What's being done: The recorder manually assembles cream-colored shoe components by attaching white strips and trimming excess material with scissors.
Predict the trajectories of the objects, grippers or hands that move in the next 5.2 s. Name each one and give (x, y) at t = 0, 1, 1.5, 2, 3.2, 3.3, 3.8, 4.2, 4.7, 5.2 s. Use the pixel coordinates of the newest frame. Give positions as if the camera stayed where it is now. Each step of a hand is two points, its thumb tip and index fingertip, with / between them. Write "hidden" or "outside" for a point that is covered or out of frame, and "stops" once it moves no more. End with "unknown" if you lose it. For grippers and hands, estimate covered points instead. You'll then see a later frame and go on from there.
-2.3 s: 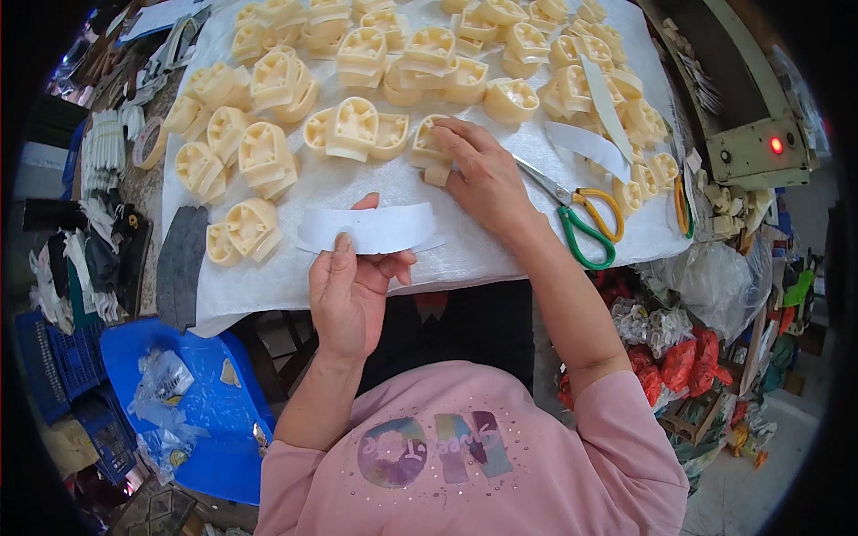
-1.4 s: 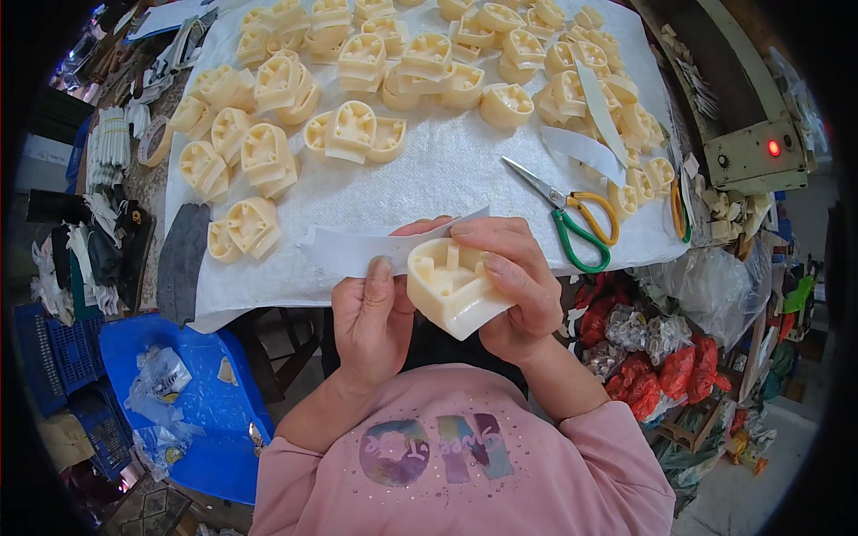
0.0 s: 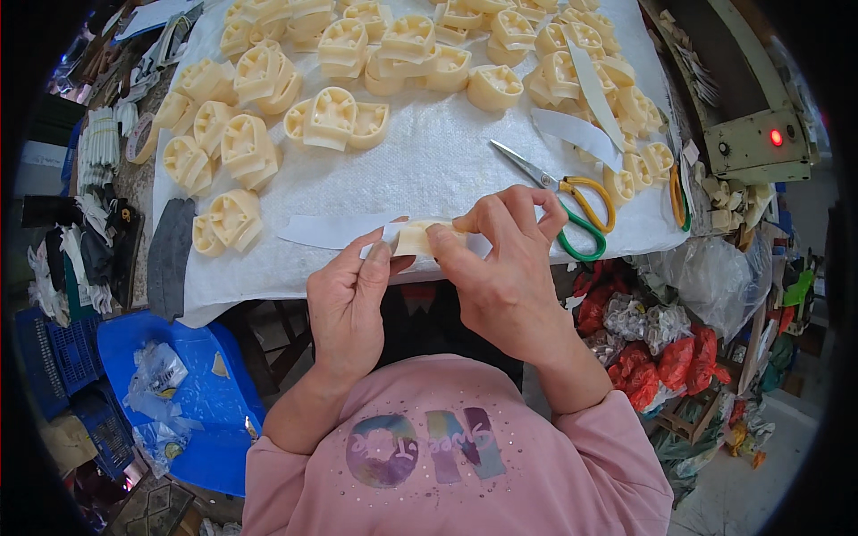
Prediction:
cream plastic shoe heel: (424, 239) (430, 266) (433, 294) (383, 256) (433, 283) (440, 285) (437, 270) (445, 268) (446, 265) (434, 281)
white curved strip: (393, 236) (410, 257) (409, 241) (407, 224) (447, 261) (450, 263) (458, 263) (467, 246) (451, 235) (437, 245)
left hand: (376, 242)/(400, 220) (403, 270)/(402, 247) (435, 296)/(413, 277) (379, 279)/(374, 277) (429, 299)/(417, 295) (434, 302)/(420, 299) (433, 281)/(418, 273) (433, 267)/(421, 255) (437, 284)/(428, 272) (419, 267)/(445, 216)
right hand: (457, 264)/(433, 242) (457, 287)/(439, 259) (457, 301)/(429, 283) (455, 302)/(462, 262) (477, 278)/(448, 251) (469, 279)/(448, 247) (471, 246)/(451, 202) (458, 259)/(457, 243) (485, 261)/(479, 183) (439, 310)/(457, 226)

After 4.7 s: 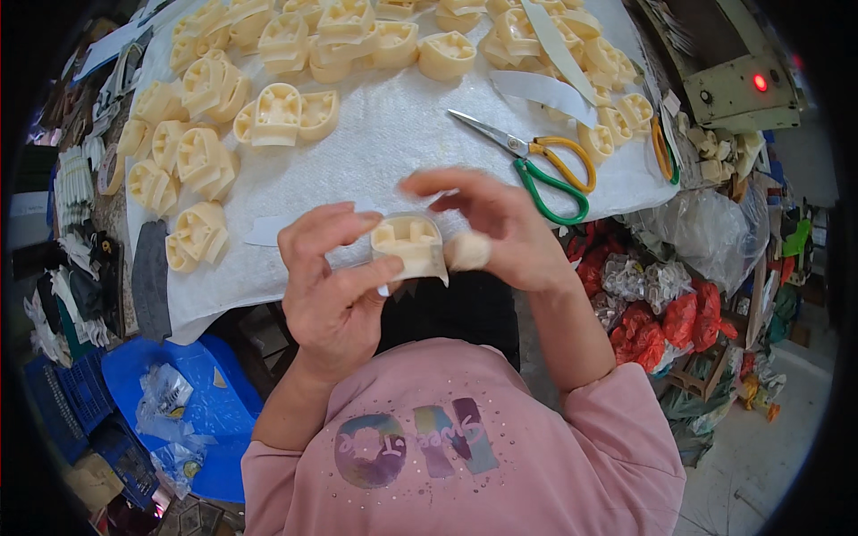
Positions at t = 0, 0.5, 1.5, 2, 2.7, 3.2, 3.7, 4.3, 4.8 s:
cream plastic shoe heel: (408, 248) (399, 267) (370, 249) (394, 255) (403, 234) (400, 251) (393, 233) (373, 231) (382, 239)
white curved strip: (409, 216) (397, 228) (360, 209) (370, 217) (417, 223) (397, 222) (401, 192) (371, 187) (376, 196)
left hand: (401, 270)/(389, 258) (378, 254)/(405, 196) (334, 231)/(341, 178) (370, 248)/(351, 182) (421, 270)/(361, 191) (409, 266)/(385, 211) (412, 234)/(363, 213) (319, 217)/(410, 212) (330, 224)/(410, 209)
right hand: (447, 239)/(434, 155) (411, 296)/(410, 205) (402, 268)/(372, 212) (398, 213)/(371, 203) (415, 240)/(409, 202) (413, 216)/(409, 212) (417, 210)/(395, 189) (427, 224)/(402, 178) (416, 238)/(390, 197)

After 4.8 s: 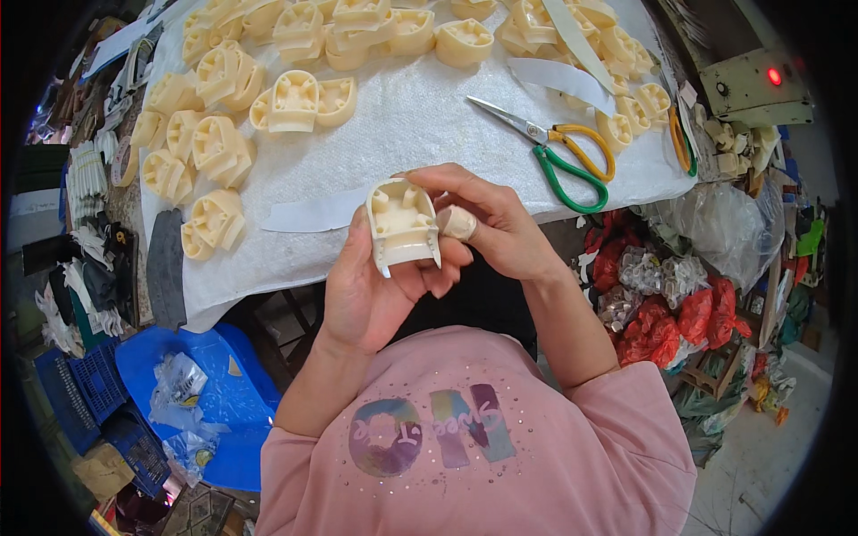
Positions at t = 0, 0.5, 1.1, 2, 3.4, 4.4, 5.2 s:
cream plastic shoe heel: (402, 224) (420, 238) (423, 249) (417, 239) (391, 236) (193, 356) hidden
white curved strip: (395, 181) (410, 195) (415, 208) (404, 198) (367, 211) (192, 359) hidden
white curved strip: (324, 213) (324, 213) (324, 213) (324, 213) (324, 213) (332, 209) (350, 222)
left hand: (349, 208)/(429, 194) (363, 223)/(416, 186) (374, 228)/(425, 203) (358, 216)/(411, 191) (358, 221)/(383, 191) (199, 347)/(177, 347) (307, 235)/(378, 203)
right hand: (436, 223)/(410, 182) (464, 250)/(446, 215) (459, 271)/(457, 252) (455, 241)/(442, 217) (411, 257)/(419, 232) (406, 220)/(388, 197) (379, 245)/(366, 232)

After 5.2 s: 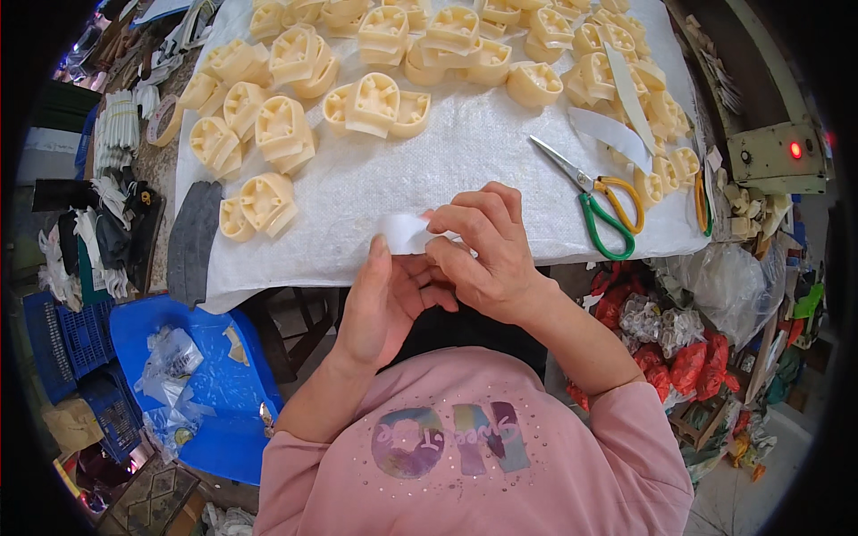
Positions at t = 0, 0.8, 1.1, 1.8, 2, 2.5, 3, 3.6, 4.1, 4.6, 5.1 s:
white curved strip: (409, 233) (356, 204) (401, 218) (413, 241) (411, 242) (430, 232) (434, 225) (422, 247) (430, 246) (453, 255) (445, 285)
cream plastic shoe heel: (373, 105) (473, 118) (475, 259) (472, 252) (467, 248) (460, 233) (463, 224) (450, 241) (455, 242) (474, 270) (464, 259)
left hand: (377, 238)/(443, 221) (335, 209)/(368, 177) (389, 222)/(425, 190) (407, 256)/(440, 212) (400, 252)/(431, 202) (414, 229)/(439, 211) (444, 251)/(437, 200) (423, 249)/(419, 234) (432, 255)/(437, 232) (457, 258)/(451, 248) (438, 270)/(458, 263)
right hand: (441, 261)/(436, 248) (488, 141)/(494, 92) (480, 250)/(499, 223) (479, 252)/(499, 225) (477, 247)/(491, 221) (486, 258)/(479, 243) (485, 250)/(473, 229) (480, 263)/(472, 244) (479, 262)/(473, 242) (493, 283)/(481, 256) (476, 284)/(473, 257)

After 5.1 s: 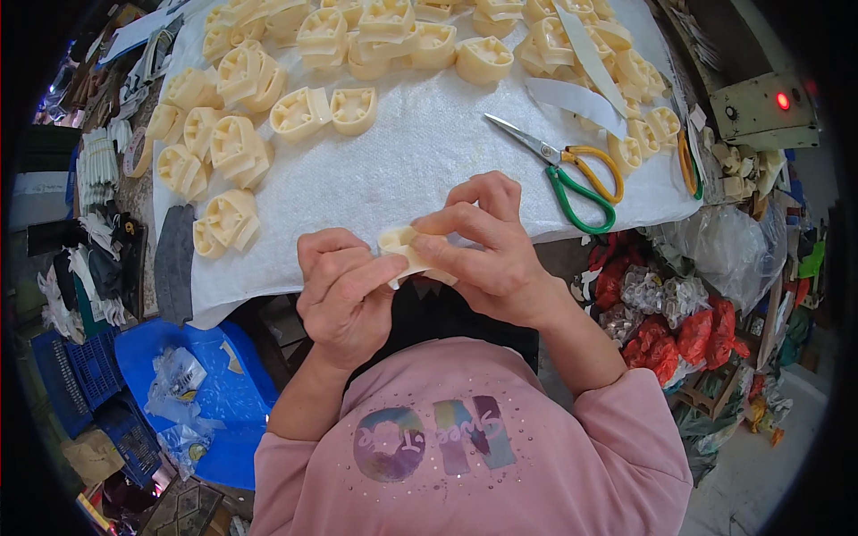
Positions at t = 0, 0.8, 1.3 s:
white curved strip: (394, 281) (457, 231) (445, 227)
cream plastic shoe heel: (409, 253) (438, 263) (430, 245)
left hand: (391, 266)/(401, 258) (422, 290)/(427, 286) (426, 274)/(427, 274)
right hand: (431, 276)/(419, 250) (500, 230)/(471, 226) (471, 246)/(439, 230)

